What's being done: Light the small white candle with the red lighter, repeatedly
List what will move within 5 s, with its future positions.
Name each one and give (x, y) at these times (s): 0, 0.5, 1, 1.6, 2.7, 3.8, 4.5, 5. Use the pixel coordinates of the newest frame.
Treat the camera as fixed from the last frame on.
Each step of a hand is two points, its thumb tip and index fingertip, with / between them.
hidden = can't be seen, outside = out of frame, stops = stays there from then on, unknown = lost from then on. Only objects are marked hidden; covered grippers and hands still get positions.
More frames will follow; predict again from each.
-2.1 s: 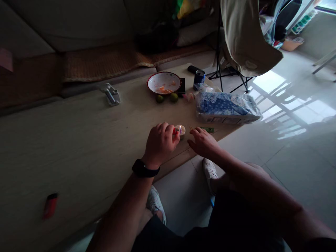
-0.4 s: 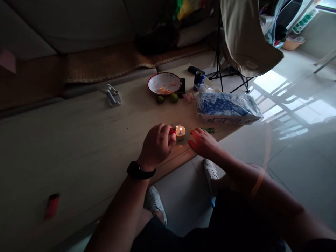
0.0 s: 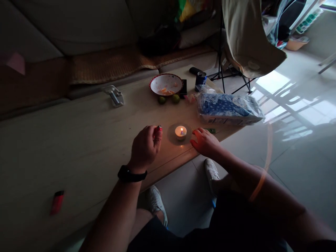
red lighter: (159, 130) (147, 132) (151, 133) (152, 134) (152, 134) (153, 135) (162, 134) (175, 132)
left hand: (161, 132)/(160, 132) (154, 135)/(150, 133) (158, 136)/(153, 135) (158, 136)/(154, 136) (158, 136)/(154, 137) (158, 136)/(154, 136) (167, 136)/(163, 137) (180, 134)/(175, 136)
right hand: (192, 140)/(192, 135) (192, 141)/(195, 143) stops

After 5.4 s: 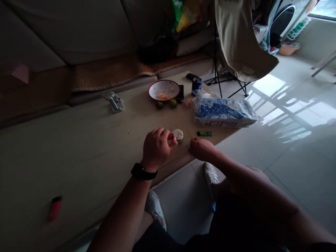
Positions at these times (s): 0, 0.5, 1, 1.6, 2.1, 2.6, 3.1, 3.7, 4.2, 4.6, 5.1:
red lighter: (171, 137) (172, 135) (173, 136) (173, 135) (170, 135) (154, 133) (149, 133) (149, 134) (150, 135) (159, 136) (166, 137)
left hand: (175, 138)/(170, 140) (174, 137)/(171, 139) (175, 137)/(172, 139) (176, 137)/(172, 138) (174, 136)/(170, 137) (156, 135)/(154, 135) (152, 137)/(151, 135) (151, 137)/(151, 135) (152, 138)/(152, 136) (165, 138)/(160, 138) (172, 138)/(166, 140)

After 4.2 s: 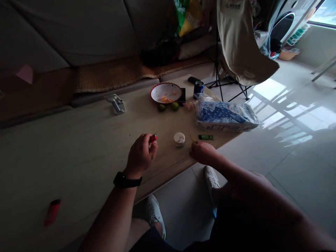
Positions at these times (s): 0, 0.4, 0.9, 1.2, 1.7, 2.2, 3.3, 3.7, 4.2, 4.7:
red lighter: (153, 138) (161, 140) (168, 140) (172, 140) (174, 139) (175, 139) (165, 136) (156, 138) (153, 137) (153, 137)
left hand: (155, 141)/(155, 139) (168, 142)/(163, 142) (174, 142)/(169, 144) (178, 141)/(172, 143) (177, 141)/(173, 143) (178, 140)/(174, 143) (168, 140)/(166, 138) (159, 141)/(157, 139) (156, 140)/(155, 139) (157, 140)/(154, 139)

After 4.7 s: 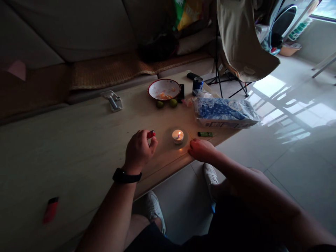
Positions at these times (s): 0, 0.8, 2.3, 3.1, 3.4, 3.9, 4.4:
red lighter: (151, 134) (151, 135) (161, 137) (173, 135) (174, 136) (172, 134) (153, 130)
left hand: (154, 137)/(152, 136) (154, 138)/(153, 137) (167, 138)/(162, 140) (175, 137)/(172, 139) (176, 137)/(172, 139) (177, 136)/(172, 137) (157, 132)/(154, 133)

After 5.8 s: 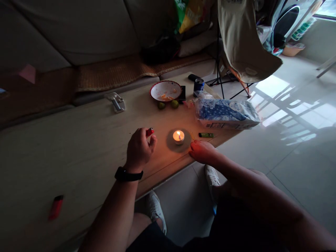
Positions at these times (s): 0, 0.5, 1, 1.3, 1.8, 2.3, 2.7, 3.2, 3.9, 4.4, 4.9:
red lighter: (150, 132) (150, 132) (151, 132) (151, 133) (153, 133) (154, 133) (155, 134) (155, 134) (157, 134) stops
left hand: (154, 135)/(152, 133) (154, 136)/(152, 133) (155, 136)/(152, 133) (155, 136)/(153, 134) (157, 137)/(155, 135) (158, 137)/(156, 136) (158, 137)/(156, 135) (159, 137)/(157, 136) (160, 138)/(159, 136) (164, 137)/(160, 137) (164, 136)/(160, 138)

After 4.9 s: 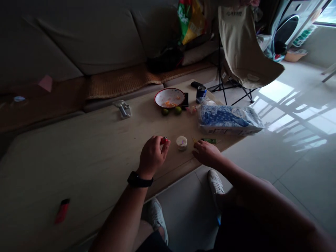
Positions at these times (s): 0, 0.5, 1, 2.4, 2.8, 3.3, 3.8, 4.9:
red lighter: (163, 141) (164, 142) (169, 143) (176, 141) (172, 139) (160, 140) (160, 138) (164, 135)
left hand: (169, 142)/(165, 143) (169, 143)/(165, 145) (173, 144)/(170, 146) (180, 143)/(176, 143) (175, 143)/(172, 142) (164, 143)/(162, 141) (164, 142)/(163, 138) (168, 136)/(171, 134)
right hand: (194, 152)/(195, 150) (193, 151)/(193, 147) (193, 152)/(193, 148) (193, 153)/(194, 150) (193, 154)/(194, 150) (193, 154)/(195, 152) (193, 149)/(190, 140) (193, 148)/(193, 132)

